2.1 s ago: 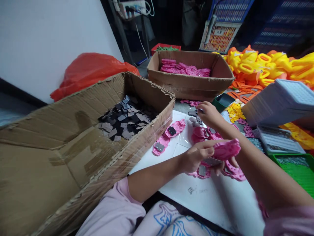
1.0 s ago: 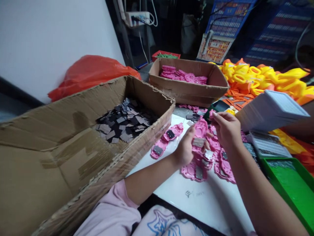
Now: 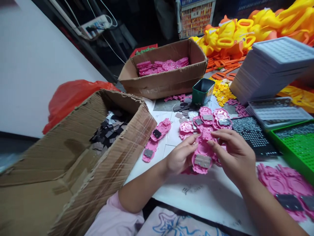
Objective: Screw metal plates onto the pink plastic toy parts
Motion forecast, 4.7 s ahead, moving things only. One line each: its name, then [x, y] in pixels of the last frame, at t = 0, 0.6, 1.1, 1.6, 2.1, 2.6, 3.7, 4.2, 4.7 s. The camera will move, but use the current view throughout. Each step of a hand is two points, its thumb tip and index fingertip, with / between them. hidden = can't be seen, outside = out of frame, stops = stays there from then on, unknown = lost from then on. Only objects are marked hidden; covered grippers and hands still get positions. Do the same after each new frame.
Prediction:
pink toy shell with metal plate: [203, 155] [194, 162] [196, 158] [188, 159] [195, 160] [170, 146] [153, 161] [147, 152] [147, 154]
small pink plastic clip: [208, 135] [199, 143] [196, 141] hidden hidden hidden hidden hidden hidden
left hand: [200, 144]/[208, 138] [198, 140]/[195, 146] [198, 143]/[201, 147] [184, 138]/[191, 146] [200, 146]/[200, 148] [182, 155]/[169, 134] [156, 169]/[156, 163] [150, 163]/[153, 156] [180, 175]/[179, 158]
right hand: [210, 143]/[211, 136] [201, 152]/[204, 144] [199, 156]/[202, 147] [208, 158]/[207, 145] [221, 144]/[216, 137] [212, 143]/[210, 135] [202, 153]/[200, 146] [201, 154]/[200, 148] [203, 151]/[201, 146]

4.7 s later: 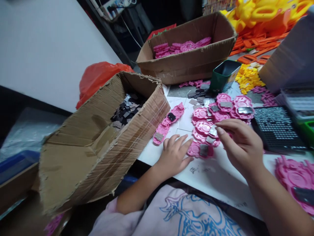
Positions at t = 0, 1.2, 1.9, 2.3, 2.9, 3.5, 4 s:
pink toy shell with metal plate: [201, 150] [200, 122] [213, 142] [213, 142] [211, 139] [213, 138] [211, 141]
left hand: [189, 156]/[190, 140] [191, 104]/[212, 109] [210, 118]/[232, 136] [211, 118]/[230, 136] [217, 123]/[224, 134] [217, 124]/[222, 135] [216, 123]/[211, 137]

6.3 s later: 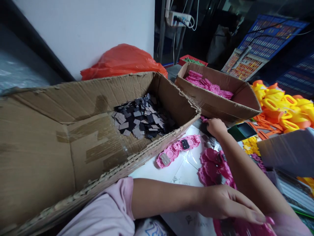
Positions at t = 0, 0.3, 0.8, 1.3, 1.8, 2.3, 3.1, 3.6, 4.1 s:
pink toy shell with metal plate: [244, 227] [245, 231] [239, 198] [235, 192] [238, 191] [238, 192] [237, 197] [233, 194] [241, 199]
small pink plastic clip: hidden [205, 120] [270, 174] [246, 179] [240, 175] [240, 175] hidden hidden hidden
left hand: [263, 223]/[267, 228] [260, 216]/[265, 223] [248, 183]/[244, 186] [240, 176]/[236, 178] [241, 175]/[236, 176] [245, 178]/[238, 178] [245, 178]/[235, 181] [239, 175]/[233, 182] [253, 186]/[239, 182]
right hand: [204, 125]/[208, 123] [206, 121]/[209, 122] [269, 180]/[265, 167] [248, 191]/[247, 186] [242, 188]/[247, 185] [240, 187]/[245, 184] [237, 192]/[247, 186] [256, 202]/[259, 193] [265, 204]/[266, 193]

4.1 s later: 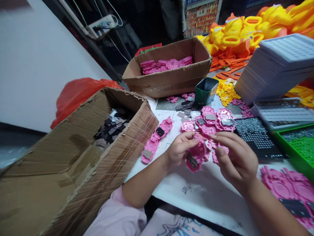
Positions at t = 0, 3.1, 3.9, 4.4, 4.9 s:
pink toy shell with metal plate: [196, 155] [163, 148] stops
pink toy shell with metal plate: hidden [199, 142] [191, 133] stops
left hand: [201, 139]/[202, 140] [205, 150]/[200, 137] [189, 124]/[188, 124] [189, 127]/[192, 117] [190, 128]/[193, 120]

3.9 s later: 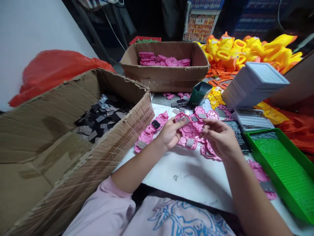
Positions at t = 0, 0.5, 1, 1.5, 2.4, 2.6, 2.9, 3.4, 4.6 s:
pink toy shell with metal plate: [189, 127] [190, 127] [190, 128] [190, 128] [193, 130] [203, 138] [196, 135] [197, 139] [203, 143]
left hand: [188, 119]/[186, 119] [189, 122]/[190, 113] [190, 123]/[192, 116] [190, 123]/[191, 116] [192, 125]/[192, 123] [200, 140]/[199, 130] [192, 144]/[196, 133] [190, 148]/[205, 135] [199, 133]/[204, 127]
right hand: [204, 130]/[203, 122] [206, 135]/[209, 129] [205, 136]/[207, 133] [201, 138]/[203, 134] [207, 138]/[204, 138] [216, 133]/[214, 135] [216, 107]/[208, 114] [167, 103]/[171, 101] [212, 140]/[210, 133]

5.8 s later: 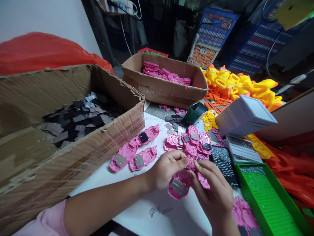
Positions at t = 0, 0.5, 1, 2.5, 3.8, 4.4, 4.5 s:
pink toy shell with metal plate: [181, 182] [180, 181] [179, 179] [169, 167] [191, 175] [191, 179] [192, 180]
left hand: [192, 159]/[186, 167] [189, 159]/[186, 168] [189, 155]/[182, 165] [175, 150]/[174, 159] [186, 172]/[189, 168] [189, 169]/[189, 169] [189, 170]/[189, 170]
right hand: [193, 175]/[196, 168] [193, 175]/[195, 170] [191, 171]/[192, 166] [200, 189]/[195, 183] [191, 177]/[189, 170] [188, 173]/[189, 183] [189, 173]/[191, 185]

